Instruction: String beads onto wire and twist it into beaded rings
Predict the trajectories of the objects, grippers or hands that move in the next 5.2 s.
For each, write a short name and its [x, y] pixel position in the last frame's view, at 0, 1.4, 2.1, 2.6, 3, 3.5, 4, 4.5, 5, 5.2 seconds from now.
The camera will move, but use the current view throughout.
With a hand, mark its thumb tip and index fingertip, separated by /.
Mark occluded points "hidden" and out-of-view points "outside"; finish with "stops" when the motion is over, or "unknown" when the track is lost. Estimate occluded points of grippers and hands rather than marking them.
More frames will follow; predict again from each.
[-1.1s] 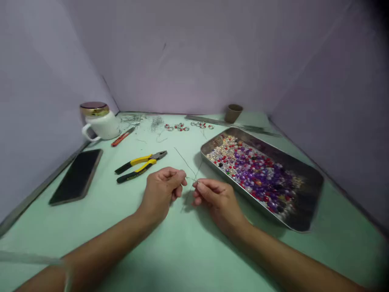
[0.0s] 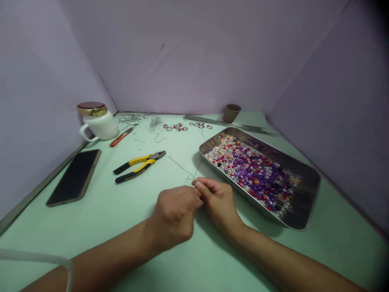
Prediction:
beaded wire ring with loose ends: [194, 182] [183, 215] [190, 189] [188, 187] [189, 186] [191, 186] [192, 182] [189, 188] stops
left hand: [197, 202]/[203, 208] [194, 186]/[188, 191] [188, 191]/[190, 197] [187, 181]/[185, 188] [188, 182]/[186, 187] [189, 182]/[186, 186] [190, 180]/[190, 184] [190, 191]/[187, 195] [183, 188]/[184, 194] [179, 186]/[180, 193]
right hand: [196, 183]/[192, 188] [180, 219]/[185, 238] [187, 191]/[187, 194] [190, 188]/[187, 182] [189, 187]/[189, 189] [192, 187]/[192, 191] [195, 182]/[193, 184] [189, 189]/[185, 190] [190, 188]/[191, 191] [191, 187]/[192, 190]

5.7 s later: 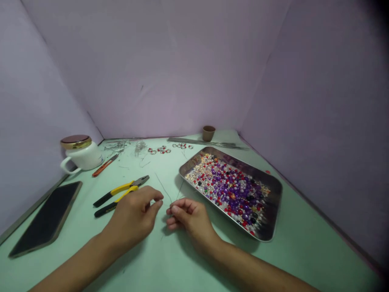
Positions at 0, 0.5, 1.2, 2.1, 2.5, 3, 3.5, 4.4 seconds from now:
left hand: [162, 201]/[164, 201] [184, 167]/[186, 170] [198, 170]/[201, 175] [203, 166]/[207, 168] [194, 163]/[198, 167] [197, 176]/[198, 180] stops
right hand: [170, 207]/[172, 208] [172, 201]/[174, 208] [167, 209]/[170, 208] [170, 212]/[169, 211] [169, 213]/[170, 212] [169, 215]/[170, 213] stops

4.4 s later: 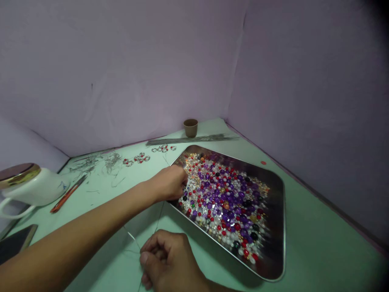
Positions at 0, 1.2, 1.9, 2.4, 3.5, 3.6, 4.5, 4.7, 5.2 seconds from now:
beaded wire ring with loose ends: [141, 251] [142, 251] [141, 252] [146, 242] [135, 264] [135, 264] [136, 262] stops
left hand: [179, 188]/[181, 192] [177, 193]/[181, 197] [181, 177]/[186, 181] [116, 187]/[116, 181] [105, 222]/[104, 221] [104, 221]/[105, 220] [109, 220]/[106, 221] [108, 224]/[108, 213] [108, 224]/[113, 215]
right hand: [142, 260]/[141, 258] [142, 257]/[141, 256] [141, 258]/[141, 257] [139, 243]/[148, 247] [129, 271]/[141, 273] [130, 271]/[141, 273] [130, 267]/[142, 269] stops

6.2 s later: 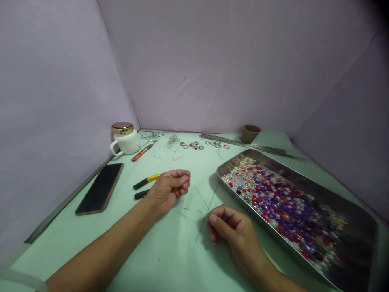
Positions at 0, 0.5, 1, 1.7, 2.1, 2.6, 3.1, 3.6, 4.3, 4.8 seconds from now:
beaded wire ring with loose ends: [208, 214] [208, 214] [208, 215] [211, 207] [210, 209] [210, 208] [211, 211] [208, 209] [213, 205] [212, 207]
left hand: [189, 180]/[189, 174] [189, 179]/[189, 174] [190, 180]/[189, 175] [200, 196]/[202, 198] [204, 206]/[212, 213] [207, 208]/[208, 212] [207, 210]/[208, 215] [207, 213]/[206, 212] [210, 207]/[213, 210] [211, 208]/[213, 212]
right hand: [209, 215]/[210, 223] [208, 215]/[210, 222] [208, 216]/[211, 223] [211, 209]/[210, 209] [213, 210]/[209, 208] [213, 210]/[210, 209] [212, 212]/[206, 209] [212, 213]/[207, 205] [214, 208]/[213, 208] [214, 209]/[213, 211]

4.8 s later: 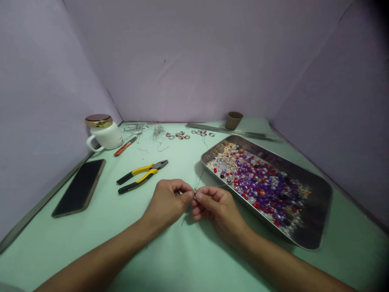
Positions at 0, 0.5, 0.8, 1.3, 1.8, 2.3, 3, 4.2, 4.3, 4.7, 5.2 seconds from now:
beaded wire ring with loose ends: [194, 193] hidden hidden hidden [196, 192] [198, 191] [200, 189] [197, 190] [198, 189] [199, 191] [192, 203]
left hand: [194, 194]/[196, 198] [200, 195]/[203, 199] [202, 196]/[206, 188] [201, 189]/[205, 200] [184, 175]/[184, 184] [184, 179]/[183, 187] [181, 175]/[179, 176] [181, 177]/[183, 179] [175, 168]/[176, 174] [182, 198]/[181, 203] [183, 194]/[182, 197]
right hand: [196, 194]/[196, 197] [192, 198]/[192, 204] [192, 201]/[193, 207] [189, 200]/[190, 204] [195, 195]/[195, 195] [198, 192]/[199, 194] [199, 189]/[201, 192] [197, 193]/[197, 192] [198, 193]/[197, 192] [199, 194]/[199, 192] [192, 206]/[192, 206]

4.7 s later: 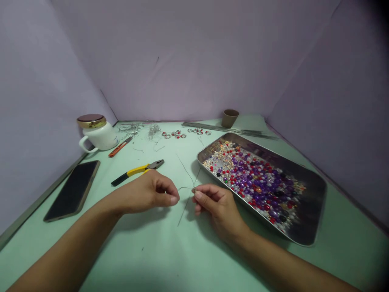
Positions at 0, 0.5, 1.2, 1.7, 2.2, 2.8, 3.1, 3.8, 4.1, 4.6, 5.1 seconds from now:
beaded wire ring with loose ends: [194, 191] [187, 202] [186, 215] [180, 219] [184, 206] [193, 196] [193, 194] [195, 196] [193, 216] [193, 190] [191, 196]
left hand: [177, 198]/[176, 204] [178, 194]/[177, 197] [175, 193]/[172, 199] [168, 198]/[159, 203] [172, 190]/[166, 195] [186, 203]/[186, 210] [186, 197]/[183, 206] [193, 192]/[187, 200] [197, 210]/[188, 209] [179, 180]/[179, 175] [191, 190]/[190, 194]
right hand: [194, 193]/[194, 192] [187, 206]/[188, 206] [186, 218]/[188, 217] [183, 224]/[183, 227] [185, 209]/[187, 212] [188, 199]/[192, 201] [192, 195]/[194, 198] [196, 198]/[197, 203] [195, 220]/[192, 228] [193, 193]/[192, 194] [191, 199]/[190, 200]

